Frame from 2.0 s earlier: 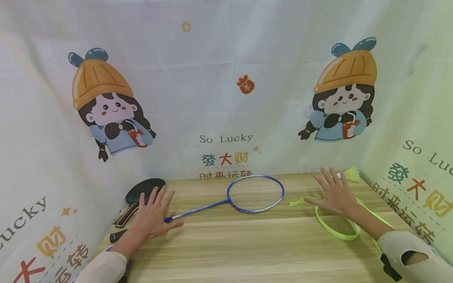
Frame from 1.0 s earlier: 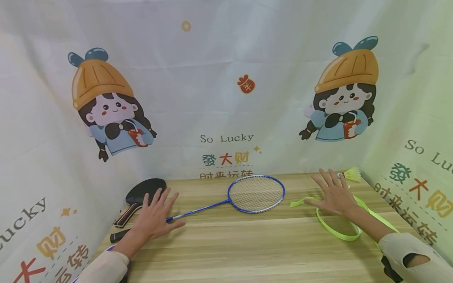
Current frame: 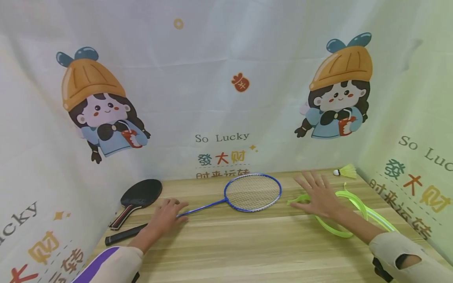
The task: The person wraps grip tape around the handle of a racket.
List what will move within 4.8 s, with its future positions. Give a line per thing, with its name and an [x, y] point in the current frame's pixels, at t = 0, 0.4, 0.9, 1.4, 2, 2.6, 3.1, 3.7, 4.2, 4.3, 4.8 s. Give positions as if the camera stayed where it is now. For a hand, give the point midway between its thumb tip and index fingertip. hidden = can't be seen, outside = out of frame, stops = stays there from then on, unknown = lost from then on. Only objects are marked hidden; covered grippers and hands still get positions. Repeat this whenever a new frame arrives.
blue badminton racket: [207, 206] [207, 206] [211, 206] [217, 198] [229, 172] [248, 149] [250, 138] [240, 129] [236, 128] [235, 129] [232, 132]
left hand: [186, 206] [190, 208] [192, 207] [197, 200] [208, 183] [231, 167] [237, 160] [233, 177] [233, 173] stops
right hand: [283, 187] [280, 190] [276, 190] [274, 183] [258, 170] [237, 160] [239, 147] [233, 139] [229, 139] [229, 139] [242, 149]

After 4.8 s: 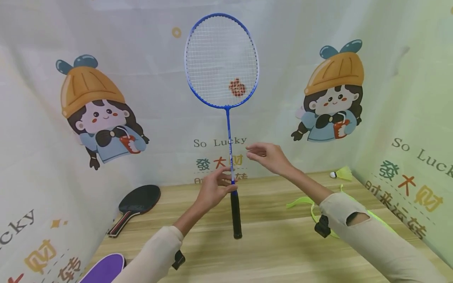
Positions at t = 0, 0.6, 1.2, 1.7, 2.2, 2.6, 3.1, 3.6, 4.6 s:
blue badminton racket: [230, 136] [224, 136] [209, 139] [206, 142] [209, 143] [213, 144] [216, 144] stops
neon green grip tape: [370, 214] [370, 214] [361, 211] [363, 211] [363, 212] [363, 213] [357, 217] [359, 218] [360, 218]
left hand: [230, 175] [226, 175] [218, 175] [216, 176] [221, 179] [223, 179] [225, 179] [226, 178] [224, 187]
right hand: [240, 152] [270, 180] [281, 198] [277, 199] [256, 193] [237, 191] [228, 194] stops

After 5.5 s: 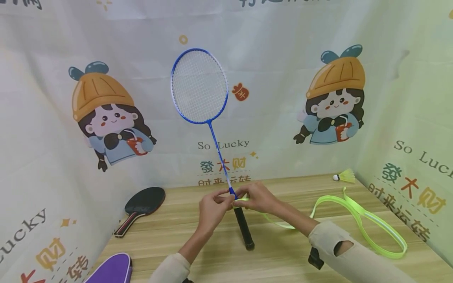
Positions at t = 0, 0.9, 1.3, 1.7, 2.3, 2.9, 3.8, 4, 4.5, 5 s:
blue badminton racket: [217, 148] [208, 152] [205, 154] [202, 154] [200, 159] [200, 159] [196, 161] [196, 163] [195, 163] [197, 159]
neon green grip tape: [355, 216] [351, 218] [350, 218] [349, 218] [349, 218] [347, 218] [343, 221] stops
left hand: [228, 189] [224, 193] [223, 193] [221, 193] [221, 195] [218, 194] [213, 192] [215, 192] [210, 190] [211, 190]
right hand: [227, 197] [227, 199] [227, 202] [224, 203] [221, 205] [221, 207] [218, 208] [218, 209] [219, 209] [218, 205]

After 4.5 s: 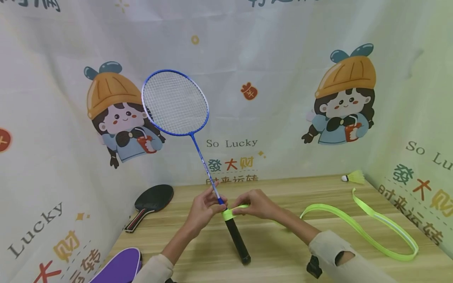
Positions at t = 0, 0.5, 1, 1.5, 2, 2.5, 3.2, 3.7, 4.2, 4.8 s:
neon green grip tape: [350, 221] [349, 220] [348, 220] [345, 220] [345, 218] [346, 219] [345, 222] [345, 226] [347, 228] [347, 232]

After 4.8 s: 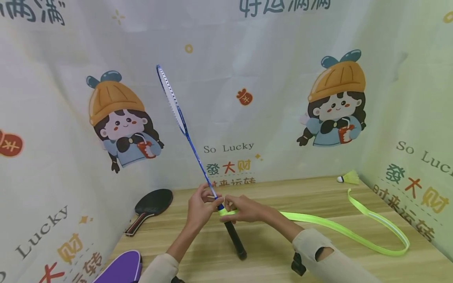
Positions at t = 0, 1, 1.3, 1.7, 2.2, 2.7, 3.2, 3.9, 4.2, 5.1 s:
neon green grip tape: [341, 230] [343, 233] [346, 234] [347, 236] [349, 240] stops

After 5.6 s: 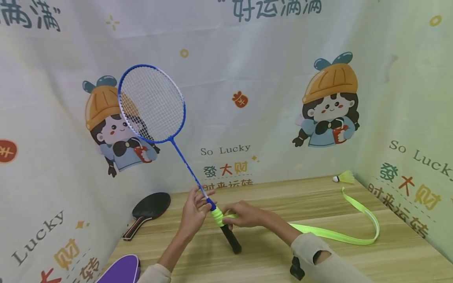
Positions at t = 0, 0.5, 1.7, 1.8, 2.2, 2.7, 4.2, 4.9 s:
neon green grip tape: [345, 238] [343, 239] [340, 238] [340, 237] [339, 237] [338, 237] [335, 235] [329, 232]
left hand: [205, 190] [207, 189] [203, 190] [203, 191] [206, 192] [210, 193] [207, 201] [210, 201]

